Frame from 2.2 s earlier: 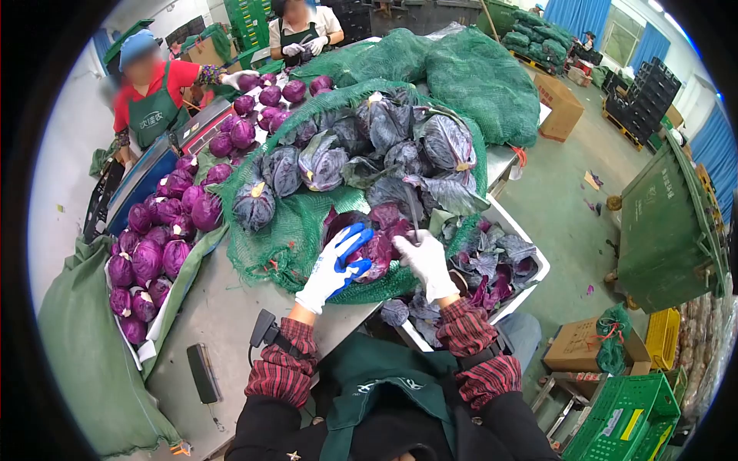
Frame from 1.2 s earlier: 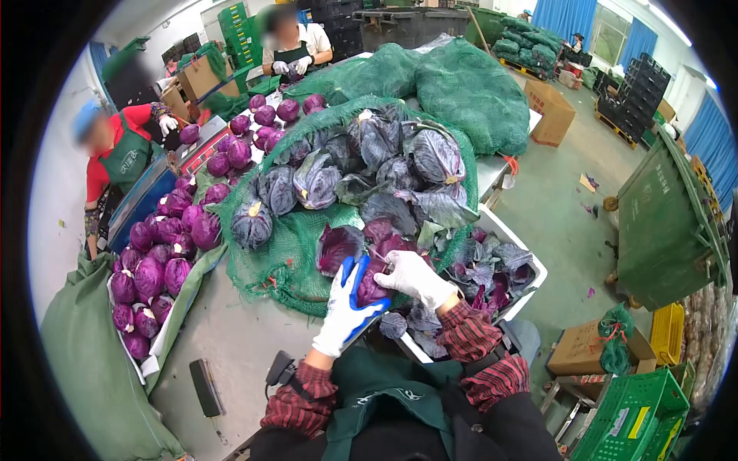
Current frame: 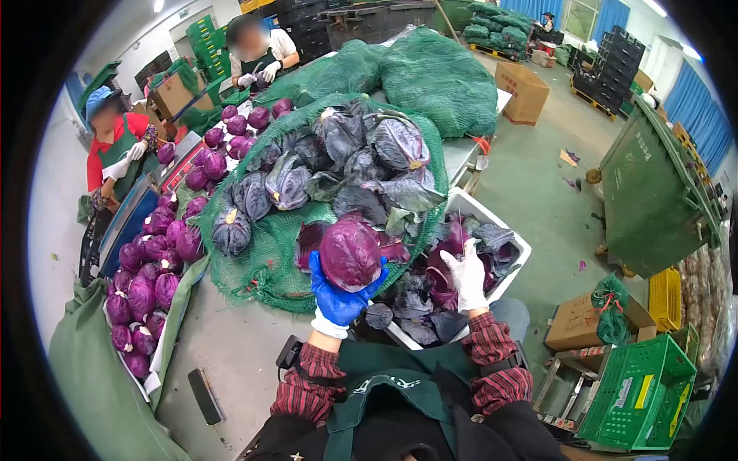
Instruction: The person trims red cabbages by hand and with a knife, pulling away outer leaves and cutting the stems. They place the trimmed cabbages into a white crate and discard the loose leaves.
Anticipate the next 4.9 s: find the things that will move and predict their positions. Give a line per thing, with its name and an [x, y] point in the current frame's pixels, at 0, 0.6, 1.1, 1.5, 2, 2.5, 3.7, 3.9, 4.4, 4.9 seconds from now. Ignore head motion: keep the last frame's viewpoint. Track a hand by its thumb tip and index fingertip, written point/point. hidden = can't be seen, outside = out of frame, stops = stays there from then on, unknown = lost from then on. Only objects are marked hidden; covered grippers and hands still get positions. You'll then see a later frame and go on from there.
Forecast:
curved-blade knife: hidden [391, 227] [437, 225] [422, 225] [382, 242] [382, 235] [355, 241] [360, 239] [344, 230] [383, 234]
red cabbage: [349, 269] [354, 268] [335, 265] [335, 270] [342, 272] [255, 264] hidden hidden hidden hidden
red cabbage: [232, 232] [232, 232] [232, 232] [232, 232] [232, 232] [232, 232] [228, 232] [225, 235] [310, 254] [339, 257]
bunch of purple cabbage leaves: [450, 256] [465, 283] [465, 283] [465, 283] [465, 283] hidden hidden hidden hidden hidden
right hand: [441, 253]/[472, 237] [380, 259]/[381, 258] [418, 249]/[421, 258] [400, 250]/[405, 261] [371, 254]/[375, 254] [376, 256]/[382, 260] [352, 255]/[360, 265] [356, 254]/[362, 264] [328, 249]/[333, 264] [369, 261]/[374, 266]

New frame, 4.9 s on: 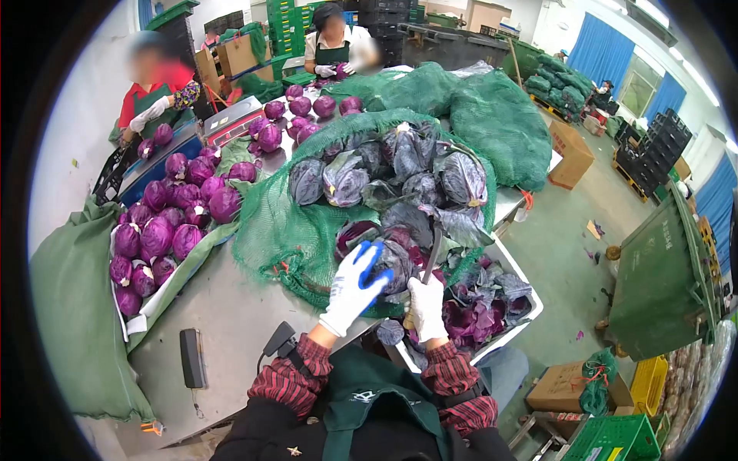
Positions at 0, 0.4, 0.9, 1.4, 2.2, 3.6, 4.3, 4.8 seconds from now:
curved-blade knife: [432, 258] [416, 241] [421, 239] [428, 246] [377, 274] [424, 251] [419, 257] [416, 262]
red cabbage: [385, 267] [386, 268] [390, 272] [371, 266] [350, 265] [406, 265] [386, 272] [394, 276]
left hand: [382, 274]/[375, 247] [397, 291]/[388, 252] [390, 295]/[385, 259] [362, 266]/[364, 241] [355, 260]/[344, 236] [416, 268]/[409, 239] [383, 273]/[375, 242] [400, 279]/[391, 252]
right hand: [412, 279]/[416, 285] [405, 257]/[420, 255] [404, 262]/[415, 264] [408, 259]/[410, 267] [377, 285]/[380, 285] [430, 274]/[438, 263] [478, 310]/[481, 321] [416, 284]/[416, 276]

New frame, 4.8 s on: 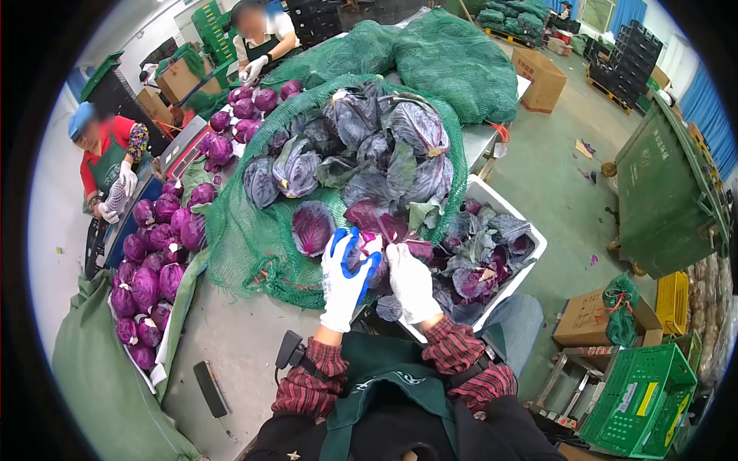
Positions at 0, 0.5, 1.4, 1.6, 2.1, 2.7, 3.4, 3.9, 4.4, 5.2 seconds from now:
curved-blade knife: [385, 234] [376, 238] [380, 229] [390, 227] [387, 257] [377, 241] [394, 245] [407, 248] [386, 239] [393, 247]
red cabbage: [364, 256] [366, 259] [364, 261] [365, 255] [361, 253] [367, 258] [352, 266] [360, 259] [357, 252] [367, 247]
left hand: [371, 258]/[352, 233] [370, 262]/[351, 236] [361, 262]/[357, 229] [360, 252]/[352, 222] [346, 224]/[352, 218] [354, 235]/[356, 224] [331, 261]/[326, 241] [342, 249]/[333, 228] [342, 237]/[337, 221] [351, 238]/[349, 217]
right hand: [391, 258]/[390, 249] [386, 263]/[390, 241] [378, 247]/[382, 237] [401, 249]/[398, 242] [404, 274]/[405, 261] [382, 260]/[391, 242] [362, 263]/[368, 232] [394, 268]/[401, 258] [394, 267]/[400, 244] [391, 274]/[397, 253]

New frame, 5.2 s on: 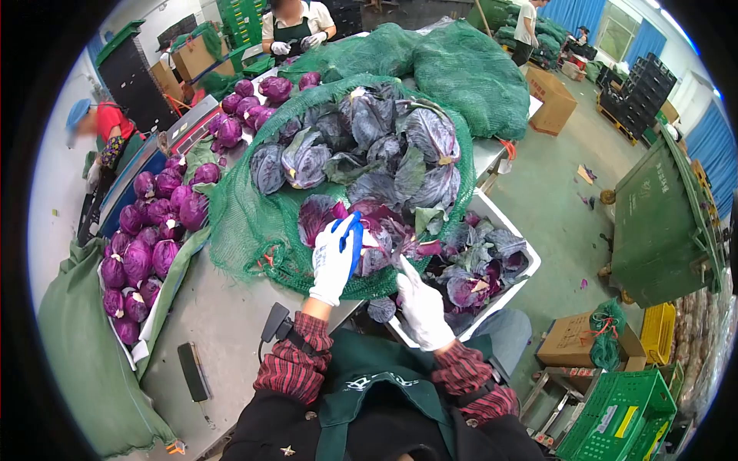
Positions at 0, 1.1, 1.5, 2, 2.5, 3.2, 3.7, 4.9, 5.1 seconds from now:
curved-blade knife: [394, 249] [401, 229] [421, 222] [426, 225] [386, 222] [388, 217] [387, 227] [401, 229] [392, 228]
red cabbage: [369, 247] [370, 254] [373, 256] [376, 258] [375, 259] [389, 259] [386, 264] [343, 254] [363, 251]
left hand: [354, 236]/[354, 215] [370, 255]/[364, 228] [378, 265]/[371, 230] [380, 276]/[377, 234] [383, 280]/[377, 234] [403, 276]/[396, 231] [400, 278]/[392, 233] [315, 241]/[325, 228] [343, 274]/[347, 255]
right hand: [390, 276]/[397, 256] [386, 257]/[397, 257] [406, 247]/[416, 255] [425, 248]/[427, 248] [395, 242]/[402, 245] [398, 253]/[403, 255] [394, 251]/[405, 251] [392, 242]/[408, 223] [370, 254]/[385, 235]

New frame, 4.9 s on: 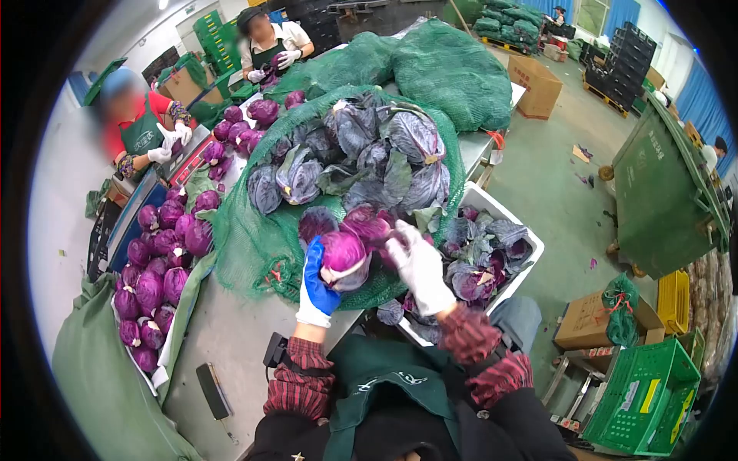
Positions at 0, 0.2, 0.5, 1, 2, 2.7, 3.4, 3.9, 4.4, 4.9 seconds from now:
curved-blade knife: [395, 228] [387, 229] [389, 225] [388, 229] [383, 241] [380, 235] [377, 229] [393, 221] [378, 222] [380, 228]
red cabbage: [344, 259] [361, 254] [367, 253] [375, 248] [364, 264] [361, 265] [361, 259] [357, 268] [366, 269] [350, 284]
left hand: [316, 250]/[325, 237] [344, 278]/[347, 260] [368, 252]/[362, 226] [391, 258]/[377, 230] [369, 273]/[348, 237] [361, 272]/[346, 236] [366, 269]/[351, 234] [361, 281]/[341, 238] [378, 268]/[358, 230] [368, 304]/[348, 262]
right hand: [388, 242]/[401, 222] [367, 255]/[382, 236] [379, 248]/[381, 234] [398, 249]/[401, 236] [386, 263]/[398, 249] [403, 243]/[421, 220] [376, 257]/[381, 242] [377, 252]/[395, 228] [383, 239]/[388, 239] [370, 250]/[385, 245]

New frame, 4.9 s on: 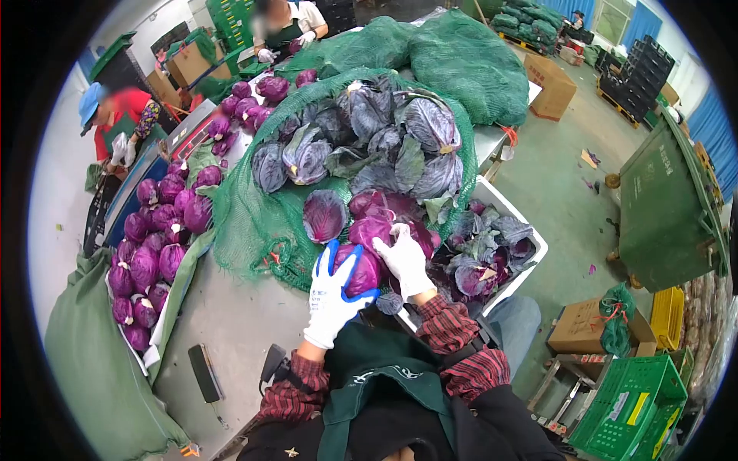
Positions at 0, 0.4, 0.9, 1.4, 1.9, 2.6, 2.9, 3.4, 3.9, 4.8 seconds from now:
curved-blade knife: [389, 216] [436, 242] hidden hidden hidden [381, 186] [401, 190] [440, 205] [490, 210] [435, 235]
red cabbage: [356, 272] [323, 258] [254, 231] [138, 212] hidden hidden hidden hidden hidden hidden
red cabbage: [307, 156] [307, 156] [307, 156] [307, 156] [305, 153] [350, 221] [365, 241] [356, 254] [361, 251] [363, 252]
bunch of purple cabbage leaves: [378, 234] [406, 260] [444, 292] [444, 292] [444, 292] hidden hidden hidden hidden hidden
large gray-green cabbage leaf: hidden hidden hidden hidden hidden hidden hidden [410, 209] [438, 213] hidden
left hand: [372, 294]/[354, 248] [303, 264]/[305, 234] [230, 240]/[257, 214] [196, 197]/[203, 183] [322, 168]/[324, 142] [340, 241]/[322, 189] [351, 239]/[353, 219] [351, 253]/[340, 230] [365, 272]/[352, 232] [362, 257]/[352, 227]
right hand: [376, 238]/[392, 233] [431, 256]/[432, 258] [467, 294]/[470, 300] [467, 293]/[467, 298] [484, 291]/[488, 294] [375, 200]/[374, 201] [383, 217]/[382, 210] [422, 217]/[425, 220] [456, 218]/[458, 219] [477, 253]/[488, 259]

